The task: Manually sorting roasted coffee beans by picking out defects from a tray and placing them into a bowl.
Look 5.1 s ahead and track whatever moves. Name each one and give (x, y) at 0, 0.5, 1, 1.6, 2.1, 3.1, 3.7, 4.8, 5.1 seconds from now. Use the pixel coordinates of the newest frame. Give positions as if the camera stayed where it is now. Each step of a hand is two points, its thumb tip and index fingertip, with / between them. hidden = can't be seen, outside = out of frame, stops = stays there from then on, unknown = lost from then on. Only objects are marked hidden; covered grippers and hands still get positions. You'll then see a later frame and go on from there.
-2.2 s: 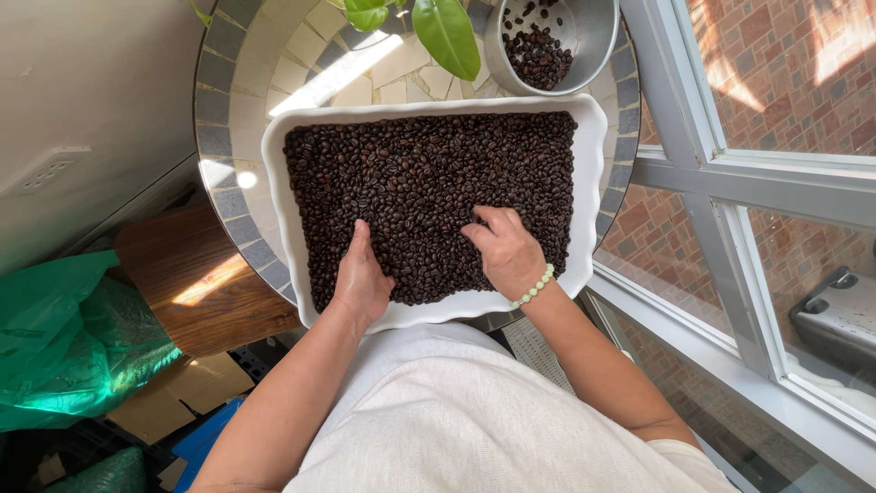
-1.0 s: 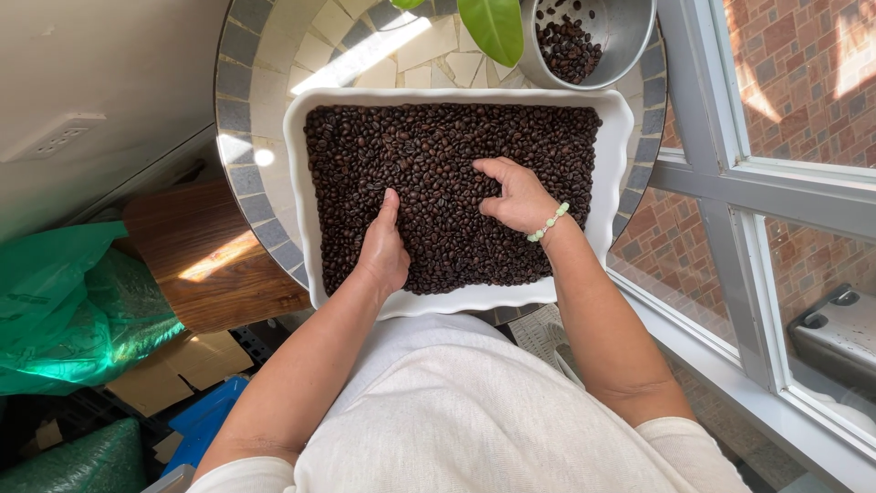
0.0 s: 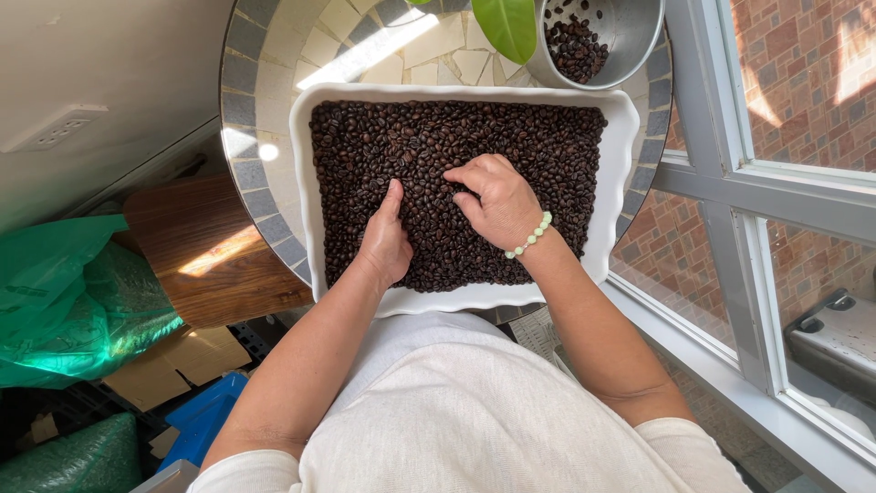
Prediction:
left hand: (404, 158)/(399, 174) (403, 158)/(400, 174) (401, 166)/(399, 180) (406, 163)/(402, 177) (408, 163)/(406, 178) (429, 174)/(425, 185) (429, 184)/(431, 184) (404, 159)/(413, 153) (416, 157)/(427, 159)
right hand: (460, 192)/(446, 176) (450, 189)/(447, 186) (481, 200)/(472, 193) (474, 204)/(468, 196) (479, 208)/(474, 200) (485, 211)/(481, 203) (456, 208)/(450, 200) (497, 205)/(489, 191) (498, 206)/(492, 190)

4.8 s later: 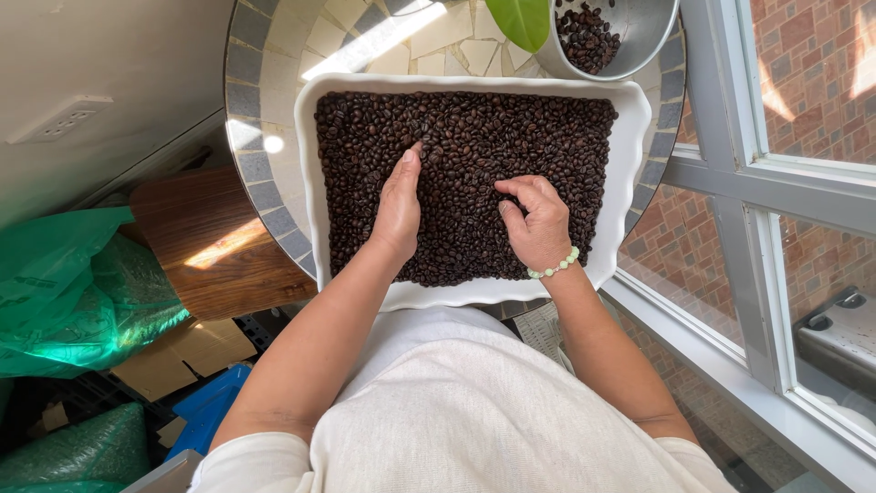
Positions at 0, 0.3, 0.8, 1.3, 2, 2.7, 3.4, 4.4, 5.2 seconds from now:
left hand: (411, 150)/(419, 145) (423, 148)/(434, 151) (441, 149)/(471, 152) (523, 206)/(524, 176) (416, 114)/(416, 106) (444, 123)/(441, 134) (443, 125)/(454, 139) (457, 127)/(489, 139) (476, 137)/(508, 148)
right hand: (505, 198)/(497, 184) (505, 200)/(500, 183) (506, 204)/(503, 188) (539, 209)/(538, 190) (547, 206)/(548, 187) (532, 197)/(529, 185) (518, 196)/(520, 194) (514, 184)/(512, 183) (538, 190)/(535, 182)

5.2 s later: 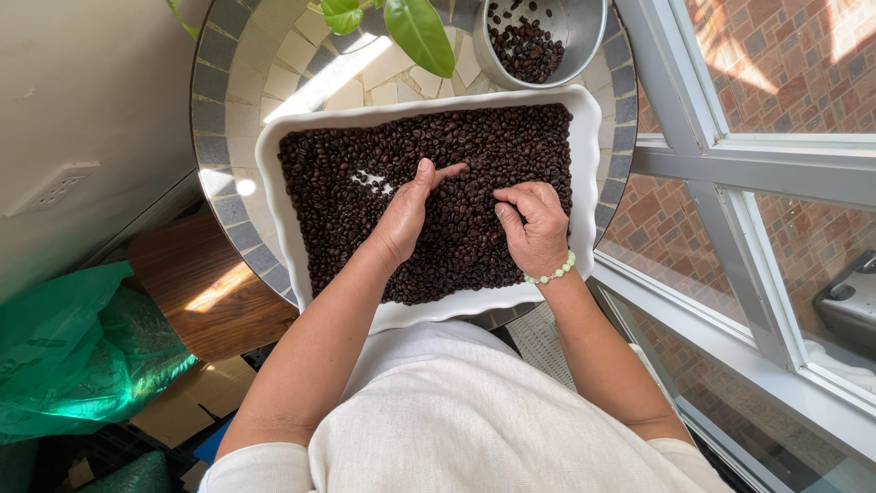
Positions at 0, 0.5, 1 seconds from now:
left hand: (428, 157)/(465, 163) (424, 167)/(436, 157) (410, 126)/(434, 134)
right hand: (501, 199)/(497, 192) (502, 173)/(497, 167) (486, 153)/(475, 143)

